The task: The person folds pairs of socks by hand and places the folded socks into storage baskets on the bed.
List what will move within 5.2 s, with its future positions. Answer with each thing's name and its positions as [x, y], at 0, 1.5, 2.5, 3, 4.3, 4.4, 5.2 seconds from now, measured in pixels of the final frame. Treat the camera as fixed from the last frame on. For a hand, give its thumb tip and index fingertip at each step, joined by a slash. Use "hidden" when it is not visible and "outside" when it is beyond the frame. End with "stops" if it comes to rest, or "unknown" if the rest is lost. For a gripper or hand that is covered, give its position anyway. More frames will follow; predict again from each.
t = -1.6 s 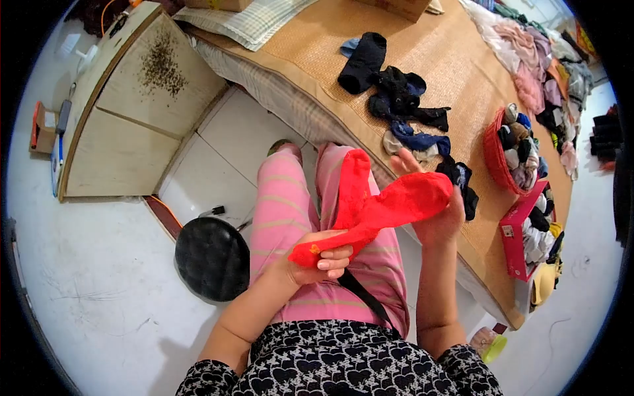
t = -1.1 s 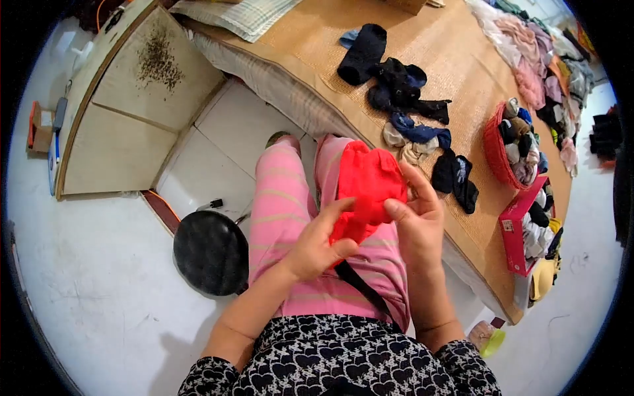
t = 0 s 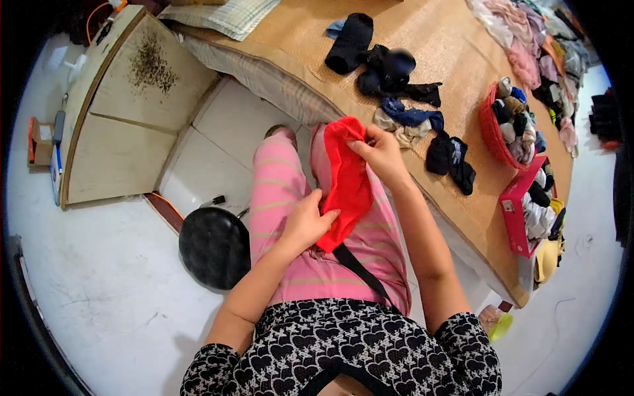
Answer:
pair of red socks: [346, 183] [349, 180] [344, 194] [345, 198] [354, 209] [357, 212] [361, 212]
left hand: [337, 214]/[324, 196] [346, 207]/[350, 201] [345, 202]/[356, 196] [347, 206]/[356, 195] [350, 217]/[347, 188] [351, 219]/[349, 190] [332, 203]/[345, 203]
right hand: [348, 145]/[349, 138] [354, 213]/[362, 201] [354, 212]/[366, 205] [364, 228]/[356, 212] [367, 222]/[369, 209] [369, 216]/[370, 207] [360, 229]/[365, 196]

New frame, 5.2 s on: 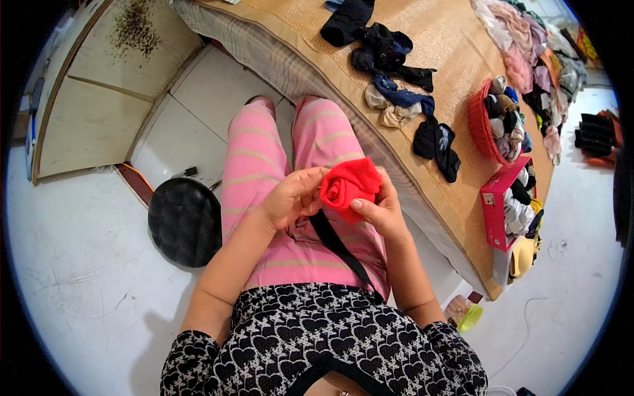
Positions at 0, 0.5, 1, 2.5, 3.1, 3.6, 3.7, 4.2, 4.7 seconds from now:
pair of red socks: [350, 187] [351, 172] [331, 168] [332, 166] [325, 167] [325, 162] [325, 164] [325, 167] [343, 209]
left hand: [320, 174]/[333, 176] [325, 172]/[310, 178] [328, 179]/[331, 166] [349, 193]/[329, 152] [316, 167]/[304, 159] [331, 178]/[315, 169] [321, 178]/[312, 168] [306, 171]/[313, 152] [339, 204]/[340, 203]
right hand: [347, 204]/[354, 170] [345, 188]/[358, 170] [333, 192]/[343, 173] [354, 172]/[334, 157] [336, 191]/[337, 184] [334, 185]/[337, 179] [336, 185]/[340, 177] [324, 186]/[327, 164] [348, 161]/[340, 164]

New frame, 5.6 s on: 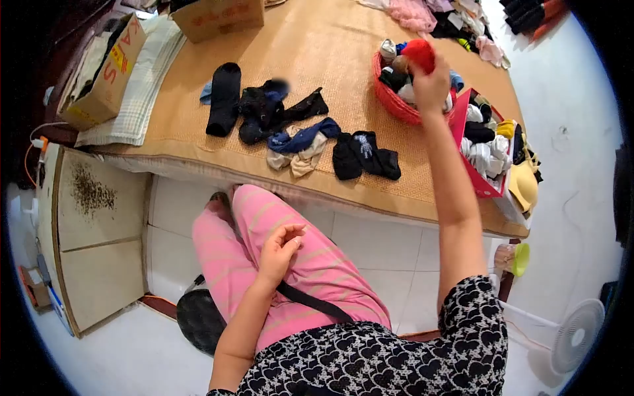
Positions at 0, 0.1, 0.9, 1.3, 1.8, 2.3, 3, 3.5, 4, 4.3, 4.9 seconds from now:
pair of red socks: [419, 54] [427, 43] [424, 62] stops
black sock with white logo: [376, 158] [376, 158] [367, 150] [399, 144] [303, 191] [344, 185] [395, 162] stops
small plain black sock: [346, 157] [346, 157] [346, 157] [346, 157] [346, 157] [346, 157] [338, 160] [356, 126] [361, 142] stops
black patterned sock: [260, 103] [260, 103] [260, 103] [260, 103] [260, 103] [260, 103] [260, 103] [260, 103] [260, 103] [260, 103] [260, 222]
navy blue sock: [303, 138] [303, 138] [303, 138] [303, 138] [303, 138] [303, 138] [303, 138] [303, 138] [305, 117] [320, 115] [320, 115]
left hand: [298, 239]/[302, 228] [296, 233]/[299, 224] [276, 229]/[283, 225] [275, 228]/[281, 223] [288, 216]/[292, 207] [292, 229]/[295, 224] [287, 219]/[294, 215] [285, 219]/[292, 215] [282, 220]/[289, 215] [283, 218]/[291, 213] [227, 206]/[238, 201]
right hand: [414, 61]/[430, 45] [430, 49]/[439, 32] [372, 146]/[381, 143] [412, 126]/[414, 129] [313, 174]/[321, 160] [380, 147]/[386, 140] [339, 178]/[346, 161] [346, 150]/[349, 134] [329, 114]/[332, 108] [284, 106]/[286, 92] [291, 219]/[282, 219]

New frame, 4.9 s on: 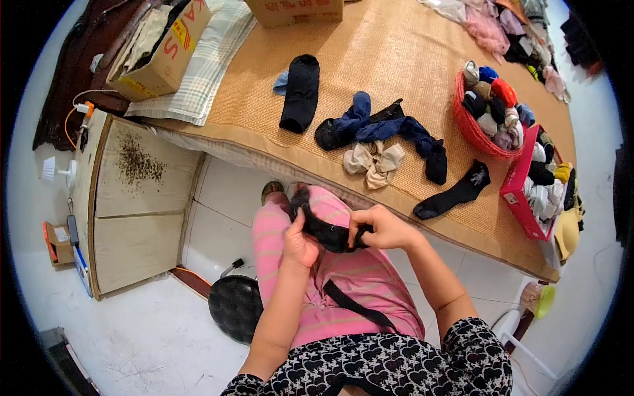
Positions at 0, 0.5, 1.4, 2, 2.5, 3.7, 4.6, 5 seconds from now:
black patterned sock: [327, 230] [301, 223] [272, 229] [293, 269] [277, 248] [313, 251] [318, 250] [334, 255]
black patterned sock: [362, 124] [337, 123] [254, 305] [238, 331] [222, 317] [290, 278] [297, 274] [316, 274]
left hand: [297, 209]/[309, 206] [258, 221]/[282, 203] [248, 243]/[267, 225] [286, 281]/[293, 275] [247, 253]/[289, 246] [323, 246]/[334, 243] [326, 252]/[329, 236] [340, 264]/[339, 242]
right hand: [366, 237]/[358, 236] [337, 139]/[336, 134] [319, 237]/[308, 230] [282, 266]/[274, 232] [297, 276]/[283, 277] [346, 271]/[333, 267] [346, 262]/[337, 254] [361, 246]/[358, 228]

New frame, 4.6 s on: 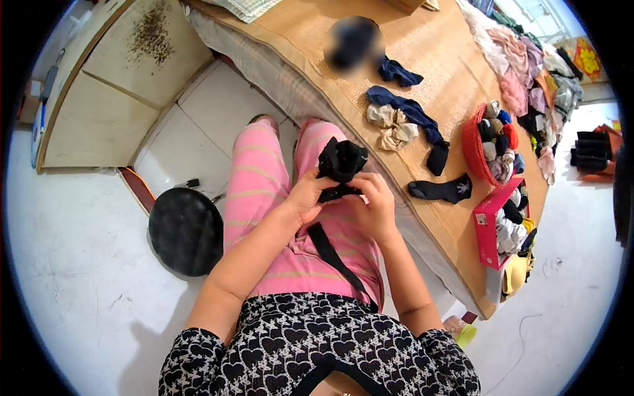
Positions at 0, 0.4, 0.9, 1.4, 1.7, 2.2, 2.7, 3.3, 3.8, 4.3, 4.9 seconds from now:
black patterned sock: [340, 168] [351, 181] [346, 181] [351, 178] [352, 194] [353, 206] [347, 197] [478, 203] [523, 214] [517, 212] [517, 212]
black patterned sock: [342, 168] [351, 181] [346, 181] [351, 178] [352, 194] [353, 206] [347, 197] [478, 203] [523, 214] [517, 212] [517, 212]
navy blue sock: [407, 107] [407, 107] [407, 107] [407, 107] [407, 107] [407, 107] [407, 107] [407, 107] [407, 107] [407, 107] [362, 130]
left hand: [336, 179]/[343, 165] [347, 196]/[353, 174] [345, 192]/[350, 171] [346, 183]/[350, 162] [347, 193]/[350, 174] [356, 209]/[361, 197] [352, 197]/[352, 190] [389, 226]/[392, 223] [388, 193]/[389, 190] [383, 189]/[383, 186] [330, 123]/[363, 130]
right hand: [353, 196]/[351, 183] [366, 190]/[370, 171] [358, 188]/[364, 179] [359, 196]/[364, 182] [366, 202]/[367, 192] [368, 215]/[360, 202] [358, 206]/[371, 198] [479, 204]/[490, 202] [517, 217]/[523, 213] [437, 145]/[453, 138] [370, 165]/[366, 153]

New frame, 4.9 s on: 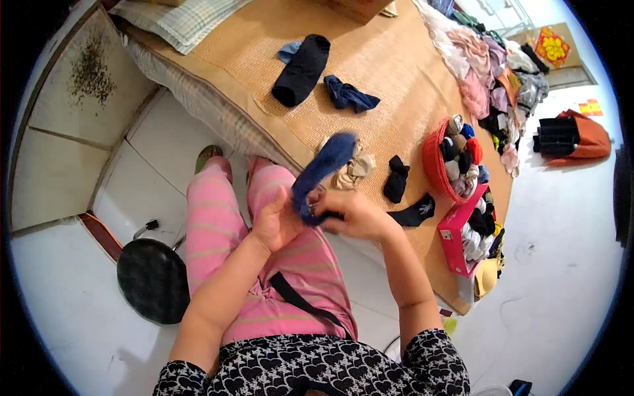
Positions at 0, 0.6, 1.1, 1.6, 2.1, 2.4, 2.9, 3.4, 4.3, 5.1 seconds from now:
navy blue sock: [315, 176] [287, 203] [290, 216] [239, 231] [235, 236] [233, 235] [192, 228] [238, 245] [179, 214] [301, 229]
navy blue sock: [350, 95] [346, 95] [301, 211] [262, 224] [269, 234] [272, 221] [285, 236] [304, 266] [304, 266] [303, 248]
left hand: [279, 184]/[315, 185] [272, 177]/[295, 171] [276, 189]/[291, 182] [210, 211]/[211, 199] [217, 217]/[225, 207] [206, 213]/[206, 198] [148, 214]/[153, 207] [213, 265]/[242, 249] [131, 257]/[136, 216] [286, 236]/[289, 215]
right hand: [325, 224]/[320, 212] [357, 104]/[360, 97] [338, 230]/[335, 220] [351, 239]/[351, 246] [322, 244]/[326, 235] [350, 245]/[354, 245] [329, 272]/[332, 267] [263, 305]/[257, 273] [338, 250]/[336, 247] [336, 245]/[335, 241]

